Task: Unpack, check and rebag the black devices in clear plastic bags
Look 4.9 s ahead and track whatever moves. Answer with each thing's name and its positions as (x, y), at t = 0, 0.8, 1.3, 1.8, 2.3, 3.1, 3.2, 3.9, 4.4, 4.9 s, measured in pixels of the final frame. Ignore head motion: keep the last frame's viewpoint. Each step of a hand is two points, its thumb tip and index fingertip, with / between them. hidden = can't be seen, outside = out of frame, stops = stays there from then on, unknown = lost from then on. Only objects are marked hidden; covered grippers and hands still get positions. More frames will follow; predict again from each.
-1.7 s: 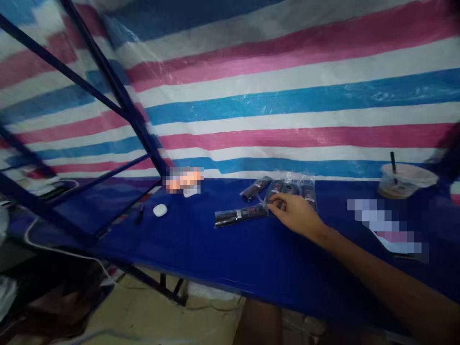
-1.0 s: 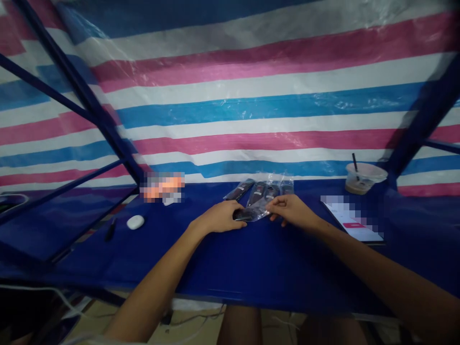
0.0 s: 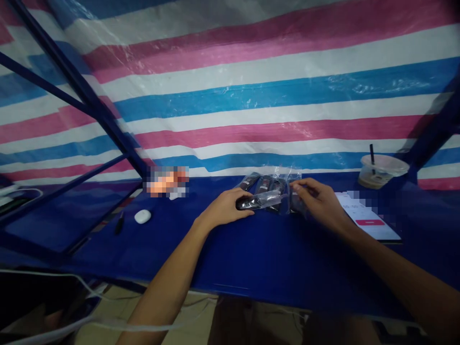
black remote control: (243, 203) (253, 212) (264, 208) (274, 195) (306, 213) (281, 220) (267, 208) (262, 207) (265, 209) (266, 206)
clear plastic bag: (257, 201) (257, 212) (256, 209) (249, 205) (244, 205) (242, 209) (231, 205) (208, 213) stops
left hand: (253, 214)/(256, 198) (263, 223)/(264, 206) (257, 221)/(260, 203) (244, 212)/(250, 203) (251, 213)/(253, 193) (257, 222)/(256, 205) (246, 212)/(243, 197) (257, 214)/(263, 198) (260, 217)/(270, 204) (260, 214)/(270, 201)
right hand: (291, 188)/(288, 189) (280, 199)/(266, 211) (291, 186)/(276, 208) (295, 187)/(301, 185) (293, 188)/(297, 185) (279, 217)/(275, 212) (283, 212)/(278, 206) (275, 205)/(275, 201) (277, 207)/(276, 202) (276, 204)/(279, 206)

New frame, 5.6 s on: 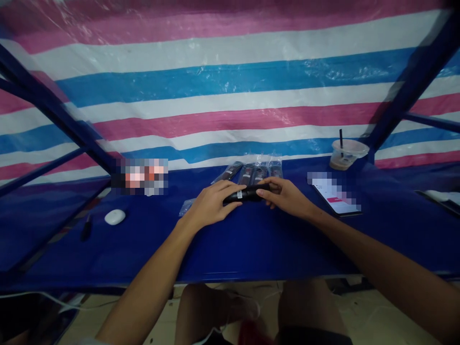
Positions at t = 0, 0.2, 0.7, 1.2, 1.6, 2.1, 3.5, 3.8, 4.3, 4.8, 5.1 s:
black remote control: (243, 196) (241, 191) (235, 191) stops
black battery cover: (254, 193) (257, 211) (264, 236) (267, 197) (270, 190) (270, 180) (267, 185) stops
left hand: (240, 202)/(247, 187) (237, 200)/(243, 184) (231, 197)/(236, 182) stops
right hand: (257, 191)/(257, 187) (258, 197)/(255, 177) (274, 253)/(257, 227) (268, 191)/(267, 202) (273, 183)/(262, 185) (270, 190)/(261, 174) (268, 195)/(262, 181) stops

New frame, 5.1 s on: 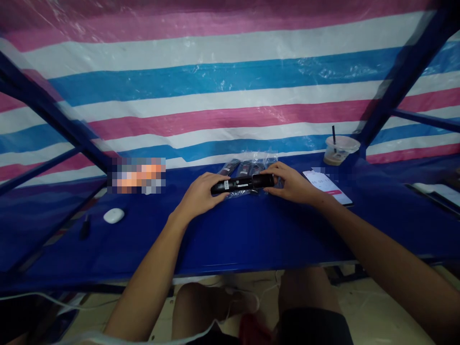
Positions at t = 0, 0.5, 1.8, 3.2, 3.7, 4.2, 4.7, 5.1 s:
black remote control: (234, 185) (235, 186) (249, 199) (271, 174) (267, 175) (253, 182) (239, 190) (233, 192)
clear plastic bag: hidden hidden (194, 203) (231, 194) stops
black battery cover: (263, 180) (266, 178) (258, 197) hidden hidden hidden hidden hidden
left hand: (227, 193)/(231, 180) (227, 194)/(232, 180) (250, 207)/(256, 194) (232, 202)/(233, 186) (237, 204)/(238, 188) (244, 202)/(243, 185) (245, 197)/(243, 181) (247, 195)/(242, 181)
right hand: (266, 191)/(258, 176) (265, 183)/(258, 174) (256, 187)/(260, 197) (272, 165)/(283, 151) (271, 167)/(284, 158) (259, 177)/(277, 166) (248, 193)/(253, 181) (250, 190)/(250, 193)

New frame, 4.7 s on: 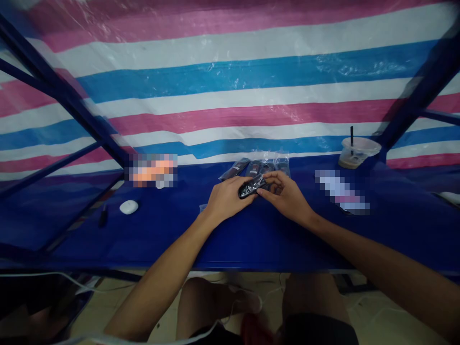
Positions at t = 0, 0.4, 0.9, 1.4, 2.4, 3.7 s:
black remote control: (249, 188) (243, 190) (232, 232) (244, 226) (256, 226) (283, 199)
clear plastic bag: (246, 190) (244, 191) (233, 229) (244, 224) (256, 226) (284, 196)
left hand: (254, 195)/(253, 179) (257, 193)/(252, 178) (255, 188)/(255, 190) (250, 179)/(250, 183) (253, 189)/(252, 191) (244, 180)/(245, 176)
right hand: (258, 191)/(263, 179) (260, 188)/(260, 191) (264, 187)/(262, 189) (258, 189)/(254, 194) (262, 191)/(256, 192) (278, 180)/(273, 165)

